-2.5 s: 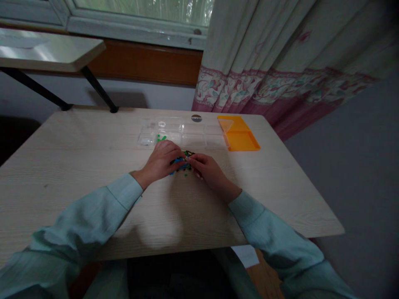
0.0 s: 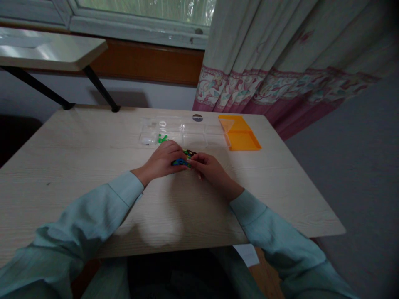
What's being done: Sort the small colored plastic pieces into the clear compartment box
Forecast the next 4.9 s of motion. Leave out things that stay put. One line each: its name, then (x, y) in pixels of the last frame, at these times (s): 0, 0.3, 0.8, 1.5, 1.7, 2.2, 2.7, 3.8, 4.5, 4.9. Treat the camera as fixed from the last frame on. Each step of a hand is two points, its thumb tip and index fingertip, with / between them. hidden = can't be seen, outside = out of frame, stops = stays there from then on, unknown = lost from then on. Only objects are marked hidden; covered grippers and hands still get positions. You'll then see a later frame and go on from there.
small green plastic piece: hidden hidden hidden hidden hidden hidden (189, 169) (191, 159) (188, 159) hidden
left hand: (187, 169)/(186, 161) (187, 167)/(186, 161) (181, 157)/(180, 156) (166, 137)/(162, 139) (165, 138)/(162, 139) (166, 138)/(163, 139) (165, 138)/(162, 139) (189, 163)/(190, 154) (188, 163)/(186, 157) (183, 157)/(179, 154)
right hand: (188, 161)/(191, 165) (187, 162)/(190, 166) (190, 160)/(187, 162) (194, 167)/(189, 165) (195, 167)/(190, 165) (194, 169)/(190, 167) (192, 168)/(191, 168) (194, 156)/(195, 160) stops

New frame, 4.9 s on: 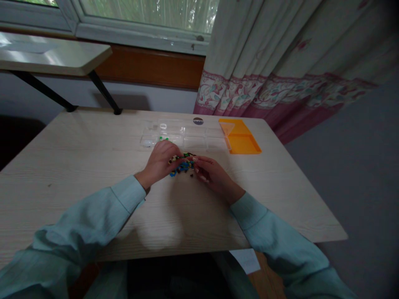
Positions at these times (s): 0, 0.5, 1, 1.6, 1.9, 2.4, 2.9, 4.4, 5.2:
left hand: (184, 159)/(180, 157) (166, 141)/(161, 142) (166, 141)/(164, 141) (166, 142)/(164, 141) (166, 141)/(164, 141) (166, 142)/(164, 141) (165, 140)/(164, 140) (187, 167)/(188, 162) (171, 145)/(169, 144)
right hand: (195, 161)/(190, 161) (203, 155)/(199, 154) (203, 159)/(202, 160) (202, 161)/(200, 159) (202, 161)/(200, 160) (202, 160)/(200, 160) (202, 159)/(200, 160) (193, 165)/(190, 166) (197, 157)/(195, 160)

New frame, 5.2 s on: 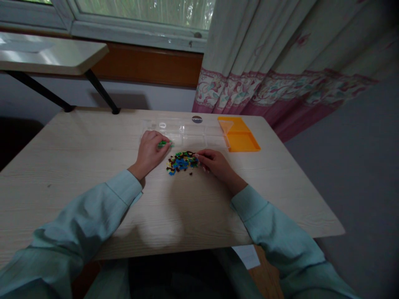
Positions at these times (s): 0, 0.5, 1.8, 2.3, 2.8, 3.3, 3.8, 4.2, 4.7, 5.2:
left hand: (170, 144)/(168, 143) (170, 144)/(169, 143) (170, 144)/(169, 143) (169, 143)/(169, 142) (166, 142)/(169, 140) (169, 150)/(176, 147) (170, 155)/(176, 152) (172, 160)/(174, 156) (172, 159)/(172, 159) (175, 174)/(176, 162)
right hand: (196, 156)/(195, 158) (196, 156)/(194, 158) (197, 156)/(194, 157) (198, 155)/(194, 156) (198, 155)/(194, 157) (198, 155)/(194, 156) (203, 153)/(198, 154) (205, 154)/(202, 154) (197, 166)/(195, 159) (197, 166)/(194, 160)

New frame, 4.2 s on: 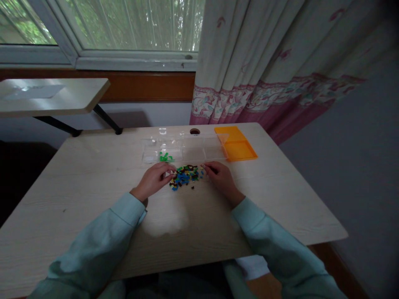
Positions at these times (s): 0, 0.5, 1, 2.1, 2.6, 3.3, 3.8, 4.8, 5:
small green plastic piece: hidden hidden hidden hidden (178, 168) (178, 153) (176, 153) (175, 159) (175, 159)
left hand: (174, 175)/(175, 171) (174, 174)/(174, 174) (178, 189)/(177, 177) (174, 179)/(174, 177) (174, 177)/(173, 177) (170, 175)/(174, 174) (175, 179)/(171, 179) (169, 172)/(172, 172) (169, 173)/(172, 172)
right hand: (204, 167)/(202, 167) (197, 179)/(195, 172) (198, 179)/(195, 173) (193, 168)/(189, 167) (184, 166)/(179, 167) (181, 152)/(181, 152) (178, 151)/(181, 153) (186, 169)/(181, 171) (185, 170)/(180, 171)

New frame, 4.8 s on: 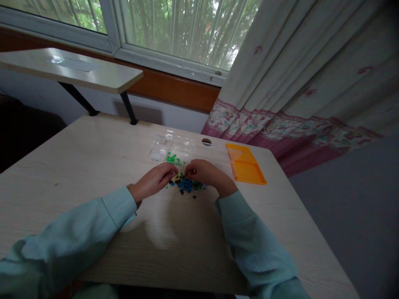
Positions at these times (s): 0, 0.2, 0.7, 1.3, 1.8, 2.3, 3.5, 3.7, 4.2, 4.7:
left hand: (175, 174)/(178, 174) (174, 174)/(177, 175) (178, 185)/(178, 181) (178, 184)/(177, 183) (177, 182)/(176, 183) (175, 179)/(177, 178) stops
right hand: (191, 176)/(185, 177) (190, 176)/(185, 177) (188, 176)/(185, 176) (190, 174)/(187, 176) (191, 165)/(189, 166) (192, 162)/(187, 162) (190, 158)/(186, 157) (190, 158)/(186, 156) (191, 165)/(186, 164) (190, 180)/(183, 182)

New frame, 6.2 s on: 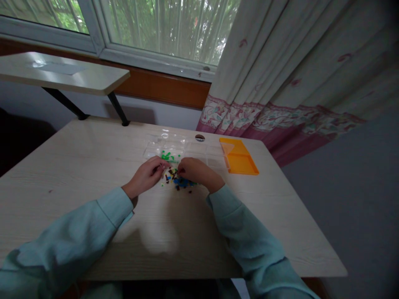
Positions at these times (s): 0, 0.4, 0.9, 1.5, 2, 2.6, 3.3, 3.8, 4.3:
left hand: (165, 167)/(170, 167) (164, 190)/(165, 180) (165, 188)/(164, 184) (166, 184)/(164, 183) (167, 157)/(164, 159) (175, 152)/(173, 153) (176, 163)/(175, 163) (175, 168)/(176, 167) (175, 170)/(175, 168)
right hand: (182, 172)/(180, 174) (181, 171)/(180, 172) (184, 165)/(183, 166) (182, 153)/(183, 154) (182, 152)/(182, 154) (186, 168)/(182, 167) stops

